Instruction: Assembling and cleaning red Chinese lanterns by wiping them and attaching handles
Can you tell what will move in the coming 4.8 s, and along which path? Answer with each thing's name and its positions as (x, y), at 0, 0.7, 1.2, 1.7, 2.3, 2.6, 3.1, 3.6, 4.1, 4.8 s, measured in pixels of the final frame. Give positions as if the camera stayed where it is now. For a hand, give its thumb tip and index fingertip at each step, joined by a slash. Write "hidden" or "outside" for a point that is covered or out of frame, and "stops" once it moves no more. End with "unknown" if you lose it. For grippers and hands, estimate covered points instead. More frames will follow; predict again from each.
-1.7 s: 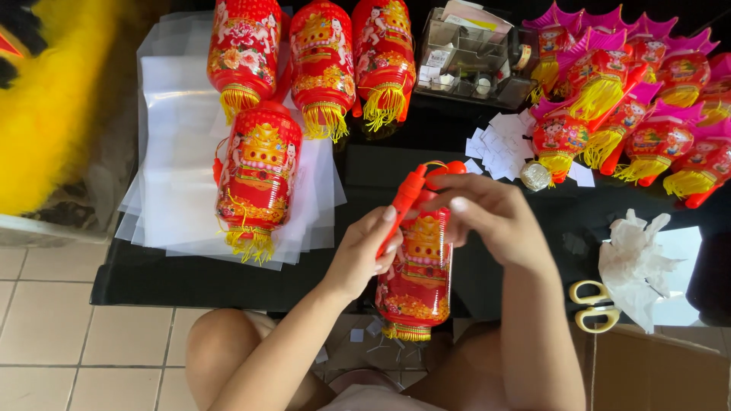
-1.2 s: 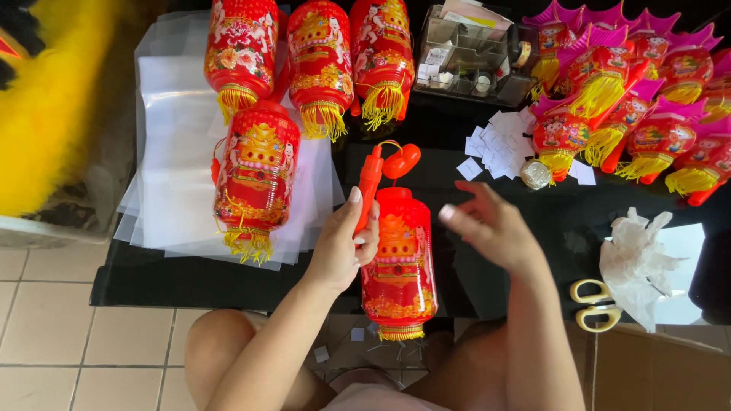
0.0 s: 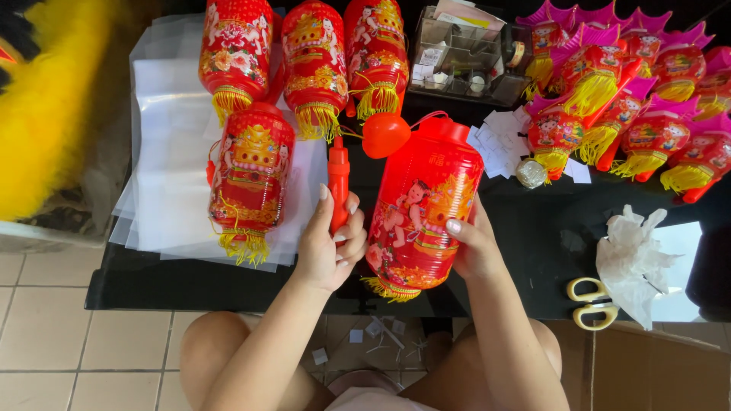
red lantern with yellow tassel: (423, 211) (422, 210) (422, 211) (423, 211) (441, 209) (443, 211) (442, 213) (428, 245) (430, 195) (430, 200)
red plastic lantern handle: (338, 186) (342, 188) (343, 187) (343, 187) (364, 216) (367, 223) (357, 217) (346, 228) (363, 217) (369, 213)
left hand: (320, 187)/(352, 209) (323, 188)/(355, 213) (324, 187)/(356, 211) (325, 189)/(357, 209) (367, 230)/(368, 200) (368, 221)/(379, 217) (351, 211)/(365, 213) (343, 251)/(351, 240) (376, 223)/(368, 212) (358, 196)/(373, 200)
right hand: (445, 223)/(441, 180) (447, 220)/(438, 182) (446, 217)/(436, 182) (447, 217)/(435, 183) (427, 250)/(454, 182) (438, 246)/(475, 185) (445, 243)/(477, 213) (449, 271)/(506, 247) (418, 249)/(497, 155) (476, 196)/(442, 188)

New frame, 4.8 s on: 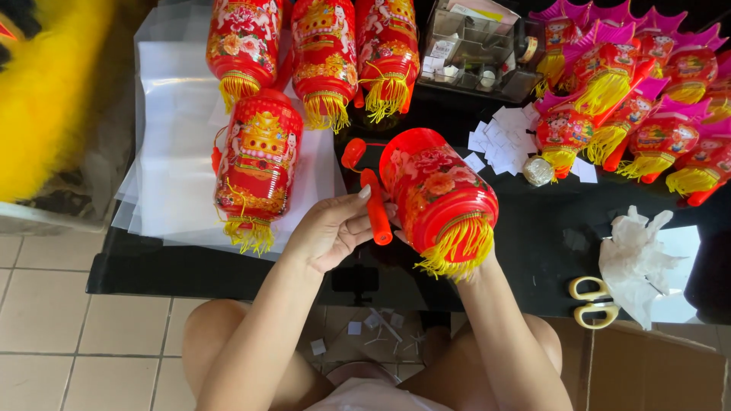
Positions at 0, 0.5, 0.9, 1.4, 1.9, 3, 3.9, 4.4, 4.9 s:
red lantern with yellow tassel: (439, 196) (438, 196) (450, 212) (464, 230) (467, 233) (431, 194) (439, 207) stops
red plastic lantern handle: (376, 208) (376, 207) (380, 214) (385, 233) (384, 229) (363, 213) (389, 207) (391, 227) (383, 219)
left hand: (366, 190)/(380, 195) (366, 192)/(381, 195) (379, 222)/(396, 192) (382, 243)/(402, 207) (378, 242)/(397, 212) (371, 189)/(388, 192) (388, 195)/(397, 196) (369, 185)/(393, 180) (361, 184)/(376, 179)
right hand: (485, 194)/(450, 185) (475, 220)/(452, 207) (478, 227)/(456, 211) (480, 229)/(458, 209) (486, 209)/(458, 180) (464, 179)/(444, 167) (383, 247)/(406, 224) (402, 231)/(377, 229) (388, 244)/(387, 216)

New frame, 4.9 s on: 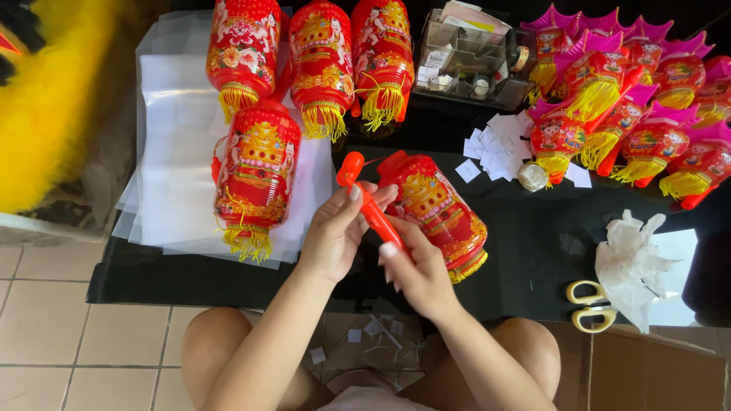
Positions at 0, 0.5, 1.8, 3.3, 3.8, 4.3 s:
red plastic lantern handle: (380, 223) (374, 222) (378, 217) (431, 219) (479, 212) (444, 227)
left hand: (358, 188)/(373, 183) (346, 185)/(367, 181) (344, 189)/(363, 176) (385, 200)/(402, 213) (393, 205)/(413, 219) (391, 198)/(411, 213)
right hand: (385, 247)/(384, 219) (394, 240)/(377, 256) (389, 241)/(388, 225) (425, 209)/(433, 203) (497, 200)/(492, 192) (409, 233)/(417, 221)

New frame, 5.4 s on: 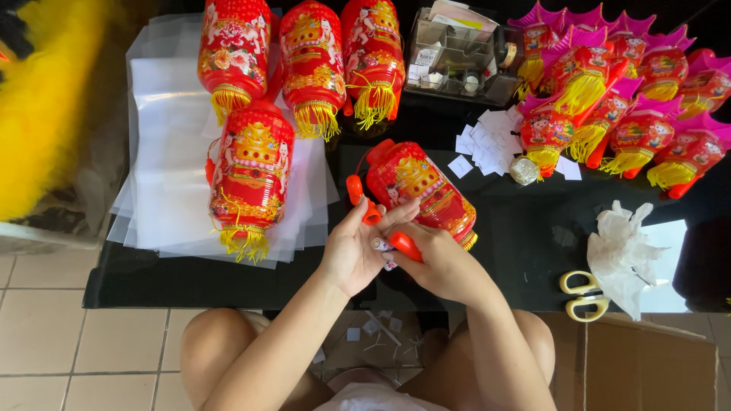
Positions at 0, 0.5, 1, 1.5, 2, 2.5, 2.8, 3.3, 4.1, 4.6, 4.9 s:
red plastic lantern handle: (403, 244) (593, 221) (555, 214) (543, 181) (435, 228) (411, 227) (397, 219) (398, 226) (393, 228) (392, 238) (388, 228)
blue and white battery: (380, 244) (565, 206) (528, 210) (512, 207) stops
blue and white battery: (388, 263) (590, 193) (541, 190) (509, 185) stops
left hand: (367, 193)/(384, 211) (359, 189)/(387, 189) (369, 188)/(393, 193) (378, 197)/(390, 195) (372, 196)/(382, 193) (378, 197)/(378, 189) (380, 202)/(374, 185) (376, 198)/(371, 178) (374, 200)/(370, 181) (377, 207)/(375, 186) (383, 214)/(378, 192)
right hand: (391, 257)/(388, 240) (575, 195)/(581, 202) (535, 198)/(544, 206) (518, 182)/(545, 182) (443, 237)/(442, 220) (407, 237)/(416, 223) (427, 223)/(418, 221) (386, 260)/(410, 218) (390, 245)/(408, 224) (417, 235)/(385, 233) (399, 249)/(387, 247)

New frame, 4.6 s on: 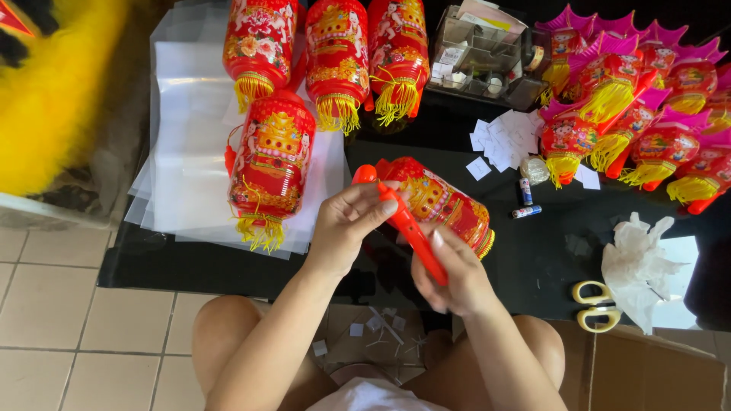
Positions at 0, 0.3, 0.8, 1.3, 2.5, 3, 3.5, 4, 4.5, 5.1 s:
red lantern with yellow tassel: (440, 205) (440, 205) (448, 233) (402, 208) (318, 180) stops
red plastic lantern handle: (415, 236) (412, 226) (561, 229) (474, 174) (386, 167) stops
red lantern with yellow tassel: hidden hidden hidden outside outside outside outside outside (658, 158) (484, 171)
red lantern with yellow tassel: (272, 163) (272, 163) (272, 163) (272, 163) (229, 168) (239, 171) stops
left hand: (401, 204)/(399, 183) (408, 212)/(403, 189) (408, 259)/(361, 162) (414, 226)/(362, 178) (328, 172)/(275, 143) (330, 164)/(281, 141) (341, 168)/(308, 124) (328, 191)/(279, 121) (460, 293)/(451, 138) (429, 220)/(448, 175)
right hand: (438, 235)/(405, 231) (418, 248)/(405, 245) (585, 247)/(529, 262) (478, 189)/(456, 197) (729, 169)/outside unknown

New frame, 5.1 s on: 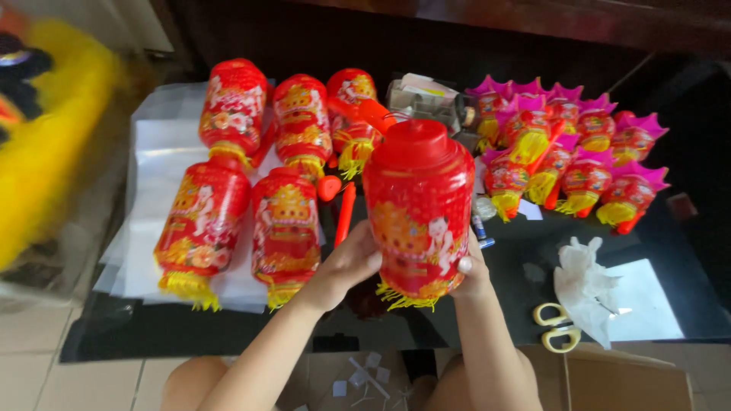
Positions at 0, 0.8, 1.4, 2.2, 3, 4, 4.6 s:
red lantern with yellow tassel: (418, 212) (445, 216) (390, 225) (390, 230) (392, 241) (389, 242) (404, 267)
crumpled white wipe: (585, 288) (585, 288) (585, 288) (578, 280) (411, 257) (439, 296) (494, 247)
left hand: (381, 259)/(395, 219) (368, 237)/(382, 222) (391, 263)/(369, 214) (370, 257)/(370, 216) (388, 274)/(370, 233) (350, 259)/(369, 230) (376, 288)/(384, 251)
right hand: (450, 251)/(438, 194) (456, 259)/(449, 194) (422, 249)/(409, 209) (547, 259)/(572, 254) (416, 270)/(416, 223) (432, 299)/(437, 252) (465, 257)/(453, 247)

